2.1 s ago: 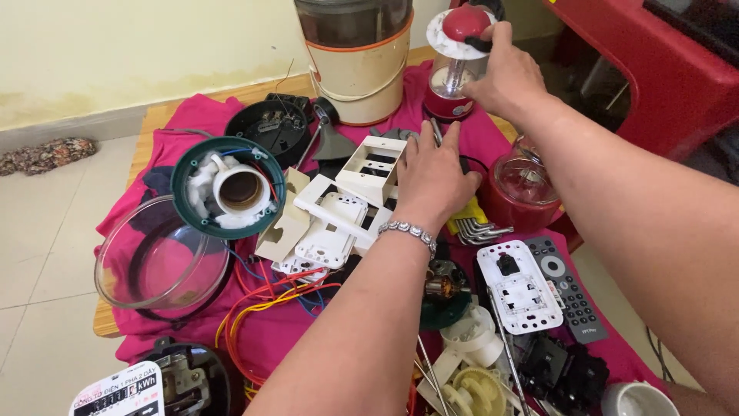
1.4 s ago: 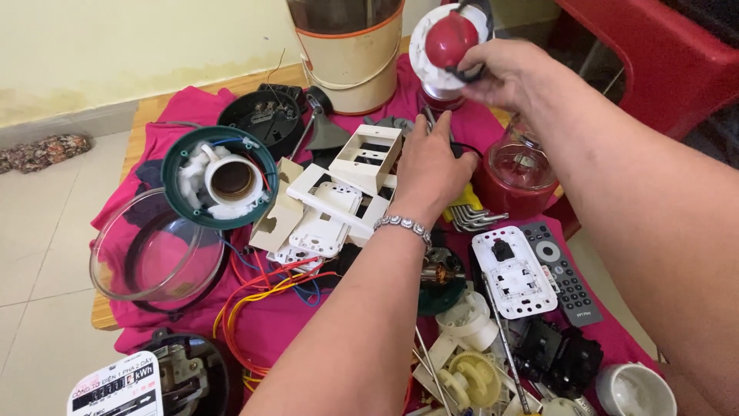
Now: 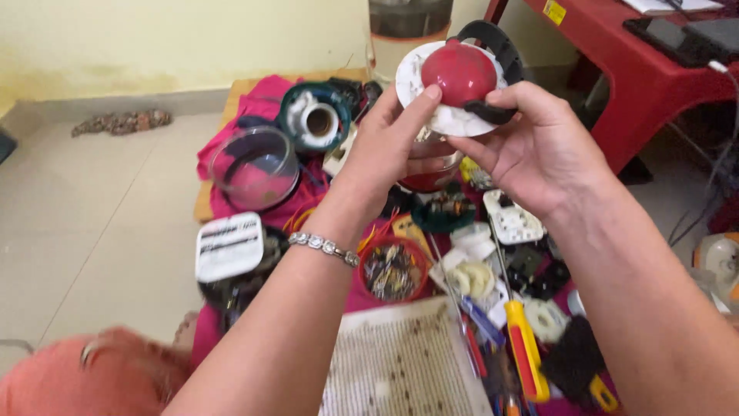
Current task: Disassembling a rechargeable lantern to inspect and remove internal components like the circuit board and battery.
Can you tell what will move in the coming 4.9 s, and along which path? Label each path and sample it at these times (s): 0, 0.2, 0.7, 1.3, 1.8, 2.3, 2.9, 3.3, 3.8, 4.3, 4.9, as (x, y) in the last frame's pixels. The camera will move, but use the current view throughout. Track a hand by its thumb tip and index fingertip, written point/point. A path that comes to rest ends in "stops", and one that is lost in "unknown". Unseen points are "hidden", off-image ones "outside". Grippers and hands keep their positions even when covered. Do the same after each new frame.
red rechargeable lantern: (445, 110) (437, 156) (396, 347) outside outside outside outside outside outside outside (372, 410)
left hand: (430, 96)/(437, 87) (416, 126)/(432, 124) (358, 328)/(382, 301) (343, 413)/(351, 350) outside/(345, 363) outside/(340, 372) outside/(347, 364) outside/(348, 367) outside/(350, 358) (335, 412)/(346, 352) (358, 398)/(337, 315)
right hand: (501, 99)/(486, 94) (500, 122)/(481, 121) (485, 288)/(443, 287) (454, 394)/(438, 356) outside/(408, 349) outside/(370, 363) (455, 372)/(423, 342) outside/(411, 347) outside/(343, 382) outside (444, 339)/(408, 329)

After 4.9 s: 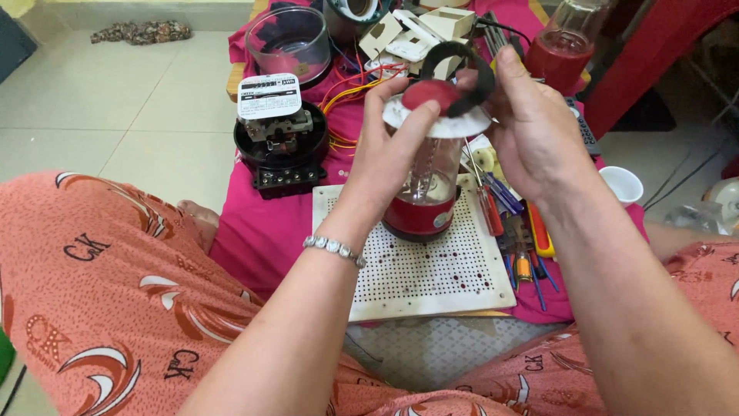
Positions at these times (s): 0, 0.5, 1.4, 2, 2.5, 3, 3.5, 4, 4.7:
red rechargeable lantern: (427, 156) (418, 148) (421, 145) (421, 145) (448, 159) (451, 190) (457, 189) (449, 188) (454, 196)
round black lantern base cap: (418, 235) (411, 229) (416, 226) (416, 227) hidden hidden hidden hidden (394, 278)
left hand: (428, 110)/(406, 80) (411, 92)/(400, 79) (425, 83)/(398, 77) (414, 90)/(394, 78) (463, 145)/(413, 96) (408, 119)/(426, 126) (416, 129)/(427, 102) (407, 121)/(423, 96) (449, 141)/(448, 113)
right hand: (514, 55)/(474, 76) (471, 60)/(453, 69) (483, 70)/(469, 74) (484, 88)/(478, 63) (507, 92)/(495, 93) (499, 99)/(480, 107) (512, 111)/(499, 94) (510, 99)/(483, 106) (528, 118)/(481, 121)

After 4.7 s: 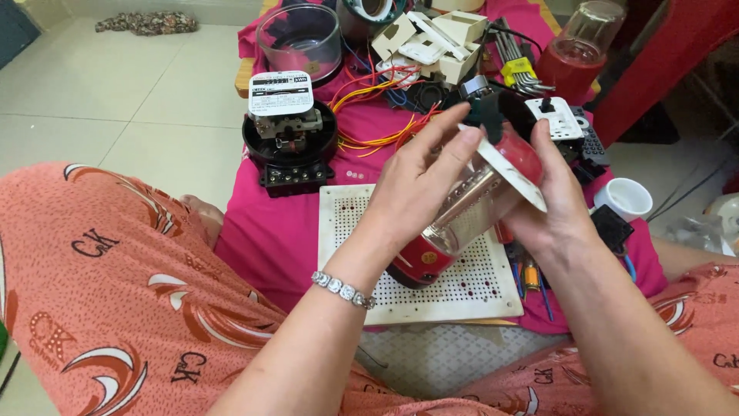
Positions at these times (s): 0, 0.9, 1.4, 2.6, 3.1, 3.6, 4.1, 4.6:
red rechargeable lantern: (468, 196) (489, 182) (480, 163) (464, 119) (464, 121) (468, 115) (399, 145) (391, 136)
round black lantern base cap: (404, 276) (412, 212) (410, 202) (500, 124) (499, 125) (493, 136) (435, 229) (438, 224)
left hand: (471, 140)/(466, 113) (394, 154)/(404, 171) (420, 166)/(408, 170) (355, 132)/(429, 151) (360, 134)/(426, 150) (364, 135)/(427, 162) (392, 143)/(410, 131) (403, 152)/(379, 106)
right hand: (544, 121)/(496, 124) (544, 156)/(532, 155) (568, 122)/(535, 128) (501, 125)/(450, 129) (498, 129)/(449, 133) (513, 121)/(450, 132) (428, 146)/(436, 128) (483, 148)/(414, 173)

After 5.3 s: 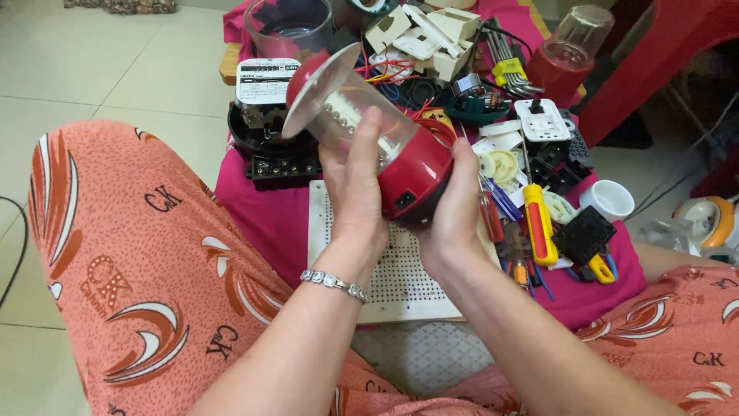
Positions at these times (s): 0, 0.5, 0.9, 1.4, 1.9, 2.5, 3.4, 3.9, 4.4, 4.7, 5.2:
red rechargeable lantern: (367, 133) (365, 132) (364, 133) (387, 142) (393, 126) (384, 126) (376, 124) (374, 130) (354, 128) (348, 130) (363, 136)
round black lantern base cap: (427, 208) (430, 203) (426, 213) (472, 195) (484, 182) (483, 183) (425, 234) (420, 229) (422, 226) stops
left hand: (390, 103)/(346, 111) (368, 123)/(347, 105) (353, 118)/(357, 106) (368, 110)/(398, 116) (380, 101)/(369, 101) (364, 99)/(365, 104) (320, 107)/(374, 112) (309, 104)/(376, 125) (321, 113)/(368, 125) (334, 122)/(370, 122) (314, 116)/(367, 131)
right hand: (463, 126)/(434, 141) (488, 138)/(406, 159) (456, 157)/(430, 155) (392, 217)/(471, 139) (408, 211)/(478, 136) (434, 177)/(470, 134) (402, 263)/(435, 194) (393, 253)/(431, 188) (398, 251)/(434, 189) (398, 247)/(432, 190) (399, 243)/(432, 191)

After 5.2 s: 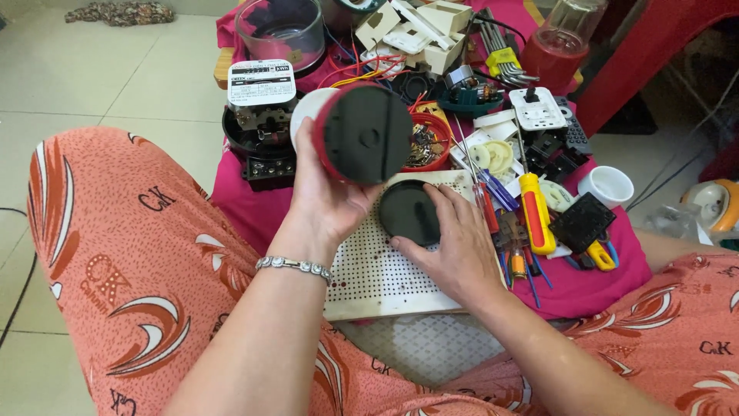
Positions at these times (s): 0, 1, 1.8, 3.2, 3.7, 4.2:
red rechargeable lantern: (354, 132) (370, 134) (375, 132) (426, 114) (428, 116) (385, 118)
round black lantern base cap: (411, 213) (384, 228) stops
left hand: (304, 115)/(358, 127) (373, 111)/(360, 132) (381, 100)/(354, 111) (385, 121)/(380, 93) (388, 119)/(421, 129) (381, 119)/(375, 127)
right hand: (395, 237)/(426, 184) (423, 195)/(466, 152) (440, 165)/(413, 154) (507, 141)/(412, 167) (478, 163)/(397, 178) (468, 147)/(390, 174)

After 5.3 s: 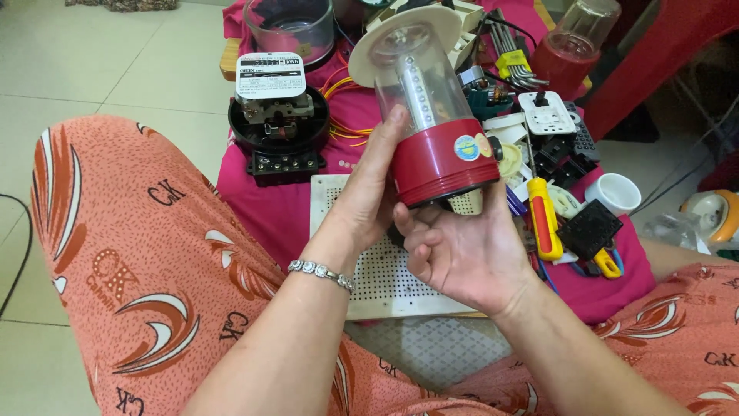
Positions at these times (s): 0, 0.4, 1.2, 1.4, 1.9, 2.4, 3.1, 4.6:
red rechargeable lantern: (428, 110) (393, 119) (433, 121) (433, 119) (422, 118) (403, 122) (415, 121) (422, 127)
left hand: (392, 115)/(421, 116) (379, 121)/(388, 116) (390, 125)/(402, 117) (383, 128)/(398, 119) (391, 124)/(404, 114) (379, 125)/(387, 113) (362, 121)/(394, 119) (377, 139)/(411, 138)
right hand: (492, 162)/(408, 191) (474, 161)/(411, 189) (485, 163)/(402, 195) (485, 163)/(404, 195) (476, 160)/(413, 179) (462, 160)/(412, 170) (478, 151)/(419, 178) (490, 158)/(427, 186)

